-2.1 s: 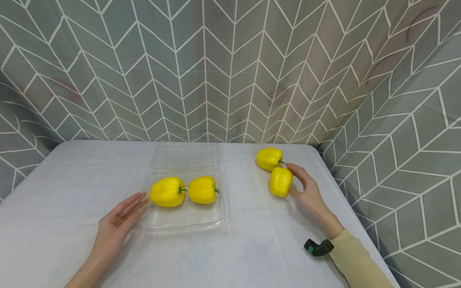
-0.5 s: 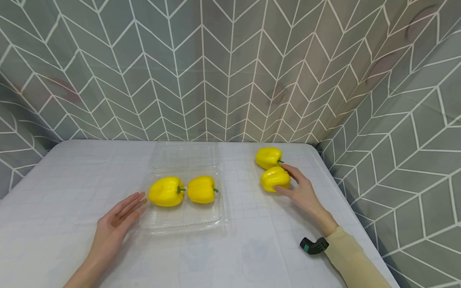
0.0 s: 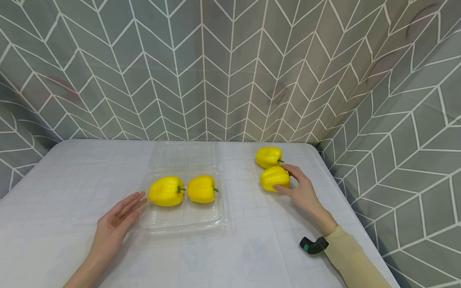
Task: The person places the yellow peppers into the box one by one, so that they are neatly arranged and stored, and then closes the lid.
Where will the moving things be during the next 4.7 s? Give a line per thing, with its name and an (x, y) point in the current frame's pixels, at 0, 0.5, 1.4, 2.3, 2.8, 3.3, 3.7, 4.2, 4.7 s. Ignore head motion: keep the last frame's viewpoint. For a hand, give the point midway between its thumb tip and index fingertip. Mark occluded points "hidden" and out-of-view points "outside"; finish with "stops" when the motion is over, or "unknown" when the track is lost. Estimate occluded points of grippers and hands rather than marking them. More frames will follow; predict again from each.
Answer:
yellow bell pepper: (275, 178) (275, 179) (275, 178) (265, 179) (258, 180) (250, 182) (241, 184) (229, 187) (215, 192)
right hand: (277, 177) (277, 177) (277, 177) (268, 178) (261, 179) (253, 182) (243, 183) (230, 187) (216, 192)

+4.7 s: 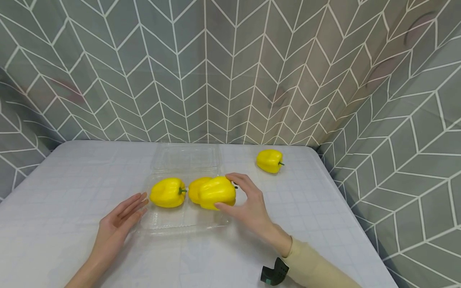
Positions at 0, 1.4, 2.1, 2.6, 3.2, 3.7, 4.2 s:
yellow bell pepper: (217, 193) (173, 210) (167, 210) (165, 212) (164, 214) stops
right hand: (217, 193) (173, 209) (166, 209) (164, 210) (163, 212) stops

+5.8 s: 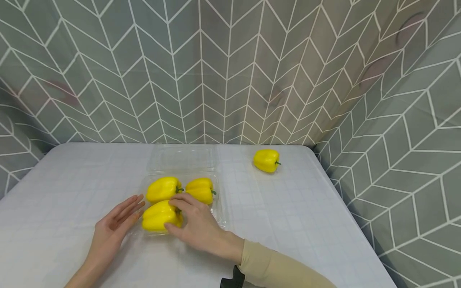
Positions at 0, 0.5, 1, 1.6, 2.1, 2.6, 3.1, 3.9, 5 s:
right hand: (162, 215) (169, 213) (183, 205) (200, 195) (206, 188) (213, 181) (219, 175) (239, 158) (260, 152)

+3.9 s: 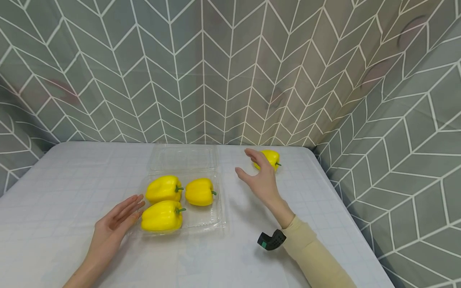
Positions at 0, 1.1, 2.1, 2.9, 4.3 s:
yellow bell pepper: (269, 160) (269, 160) (267, 161) (267, 161) (254, 168)
right hand: (240, 159) (261, 153) (271, 158) (272, 159) (258, 166)

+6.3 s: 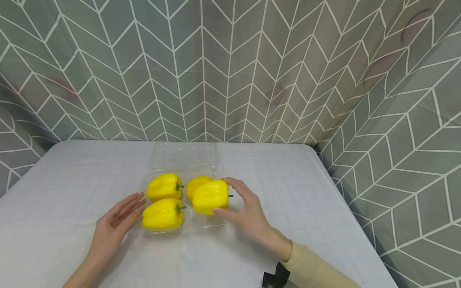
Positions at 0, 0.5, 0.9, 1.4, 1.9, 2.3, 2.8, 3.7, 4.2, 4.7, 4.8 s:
yellow bell pepper: (210, 198) (204, 205) (202, 206) (202, 208) (202, 209) (201, 210) (203, 211) (225, 217) stops
clear plastic clamshell box: (183, 191) (183, 191) (183, 191) (183, 191) (183, 191) (183, 191) (184, 193) (201, 196) stops
left hand: (135, 203) (135, 203) (135, 203) (134, 203) (134, 203) (134, 203) (137, 204) (159, 204) (162, 183) (162, 175) (161, 175)
right hand: (215, 197) (209, 204) (207, 206) (205, 211) (206, 207) (204, 209) (205, 209) (237, 196) (238, 180) (240, 176) (239, 175)

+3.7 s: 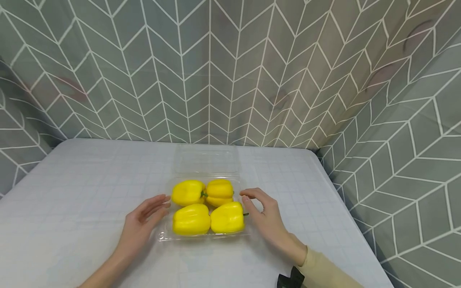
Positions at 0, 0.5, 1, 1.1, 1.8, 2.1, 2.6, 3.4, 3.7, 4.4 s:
left hand: (162, 203) (165, 183) (166, 175) (165, 175) (165, 174) (165, 174) (166, 174) (166, 175) (171, 178) (160, 192)
right hand: (239, 197) (241, 182) (242, 178) (242, 177) (242, 176) (242, 176) (242, 176) (241, 179) (242, 179) (249, 194)

